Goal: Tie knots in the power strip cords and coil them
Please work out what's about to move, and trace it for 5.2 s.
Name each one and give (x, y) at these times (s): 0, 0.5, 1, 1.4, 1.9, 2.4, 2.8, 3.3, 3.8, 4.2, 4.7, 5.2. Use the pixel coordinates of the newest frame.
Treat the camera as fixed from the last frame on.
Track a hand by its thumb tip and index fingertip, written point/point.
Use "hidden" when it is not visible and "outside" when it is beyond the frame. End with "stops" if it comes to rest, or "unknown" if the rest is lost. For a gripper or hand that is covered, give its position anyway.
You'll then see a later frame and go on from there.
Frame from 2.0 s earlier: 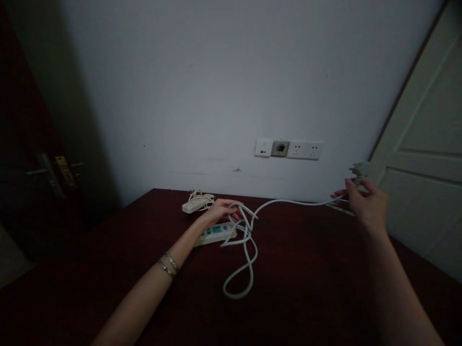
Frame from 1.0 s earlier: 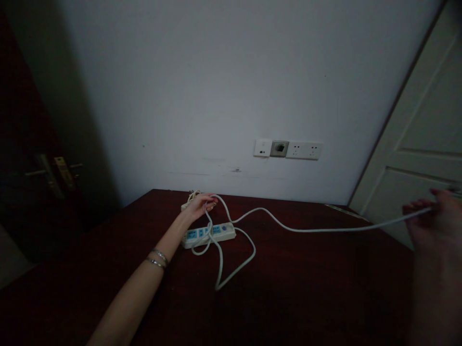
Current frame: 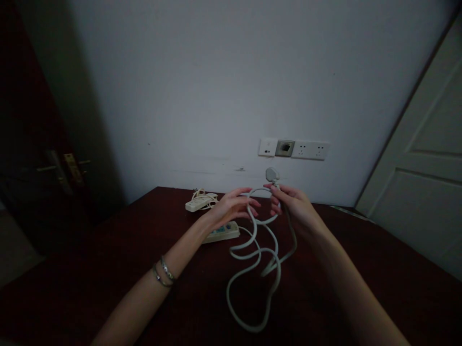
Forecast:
white power strip with blue sockets and long cord: (254, 240) (278, 239) (281, 241) (285, 248) (273, 247) (275, 242) (264, 242) (252, 235) (246, 228) (245, 228) (247, 228) (250, 229)
left hand: (251, 201)/(255, 191) (243, 233)/(240, 214) (226, 241)/(232, 221) (255, 221)/(257, 202) (278, 227)/(288, 207) (286, 229)/(294, 220) (296, 221)/(294, 212) (272, 192)/(271, 196) (261, 184)/(259, 189) (262, 187)/(262, 190) (247, 201)/(247, 199) unknown
right hand: (270, 188)/(265, 188) (338, 175)/(337, 173) (344, 174)/(343, 173) (301, 189)/(298, 190) (292, 187)/(291, 190) (341, 164)/(340, 177) (348, 163)/(341, 171) (325, 181)/(318, 184) (300, 185)/(301, 194) (289, 191)/(288, 199) (338, 176)/(337, 178) (346, 173)/(340, 171)

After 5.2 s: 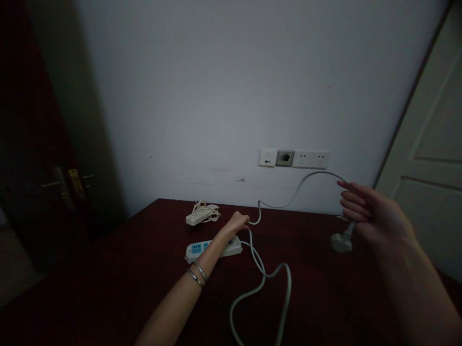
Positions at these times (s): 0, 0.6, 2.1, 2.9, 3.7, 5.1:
right hand: (348, 187)/(342, 185) (331, 189)/(319, 183) (274, 216)/(272, 225) (273, 213)/(271, 223) (278, 226)/(273, 217) (278, 216)/(283, 214)

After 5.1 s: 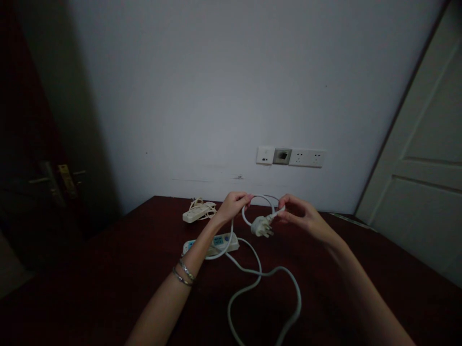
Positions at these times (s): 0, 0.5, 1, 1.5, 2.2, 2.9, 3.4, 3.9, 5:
white power strip with blue sockets and long cord: (243, 240) (244, 240) (243, 240) (243, 241) (244, 241) (246, 242) (246, 241) (250, 245) (261, 259)
left hand: (254, 195)/(248, 208) (256, 202)/(244, 210) (254, 201)/(240, 209) (252, 196)/(246, 207) (251, 191)/(249, 204) (262, 197)/(256, 210) (250, 191)/(249, 203) (262, 201)/(262, 213) (295, 257)/(308, 269)
right hand: (278, 213)/(281, 211) (278, 214)/(285, 211) (272, 215)/(276, 212) (271, 212)/(268, 202) (276, 211)/(265, 210) (276, 225)/(269, 224) (295, 221)/(281, 210) (301, 195)/(297, 190) unknown

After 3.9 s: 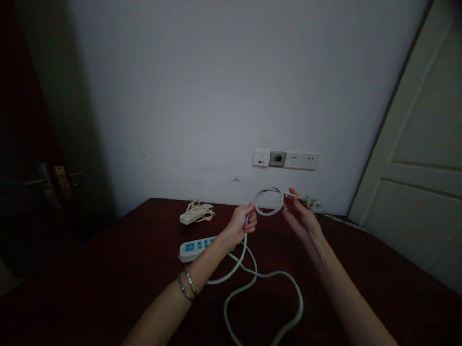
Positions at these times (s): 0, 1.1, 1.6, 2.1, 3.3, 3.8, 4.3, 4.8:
white power strip with blue sockets and long cord: (245, 245) (255, 258) (257, 260) (261, 267) (250, 235) (245, 244) (251, 238) (252, 239)
left hand: (256, 202)/(256, 214) (288, 256)/(298, 266) (298, 272)/(310, 283) (287, 234)/(288, 234) (221, 187)/(219, 182) (242, 195)/(240, 185) (234, 193)/(224, 196) (243, 188)/(239, 196)

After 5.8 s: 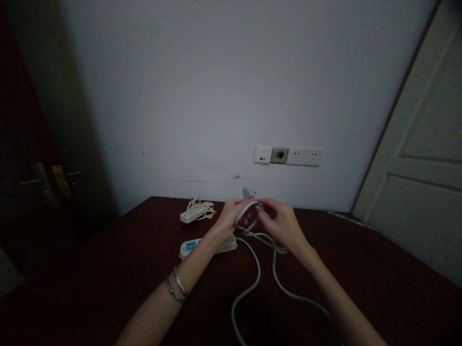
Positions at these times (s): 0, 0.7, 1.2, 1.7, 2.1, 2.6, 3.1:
white power strip with blue sockets and long cord: (253, 235) (256, 241) (258, 241) (257, 247) (257, 246) (259, 239) (257, 245)
left hand: (255, 199)/(256, 208) (247, 191)/(250, 195) (265, 208)/(275, 221) (265, 211)/(277, 229) (267, 220)/(271, 209) (266, 217)/(273, 207) (250, 206)/(257, 200)
right hand: (260, 209)/(253, 205) (254, 220)/(253, 222) (271, 199)/(278, 202) (274, 198)/(280, 198) (278, 199)/(286, 200) (285, 195)/(292, 201) (312, 196)/(317, 200)

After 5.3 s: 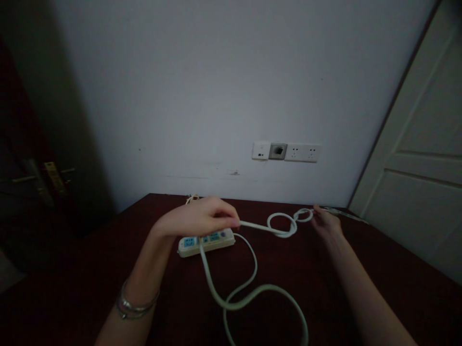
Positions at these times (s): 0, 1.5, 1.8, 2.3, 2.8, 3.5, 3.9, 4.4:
left hand: (240, 225)/(238, 232) (215, 182)/(216, 176) (230, 190)/(232, 182) (261, 219)/(264, 219) (270, 217)/(276, 222) (245, 230)/(242, 238) (230, 220)/(229, 223) (268, 227)/(274, 233)

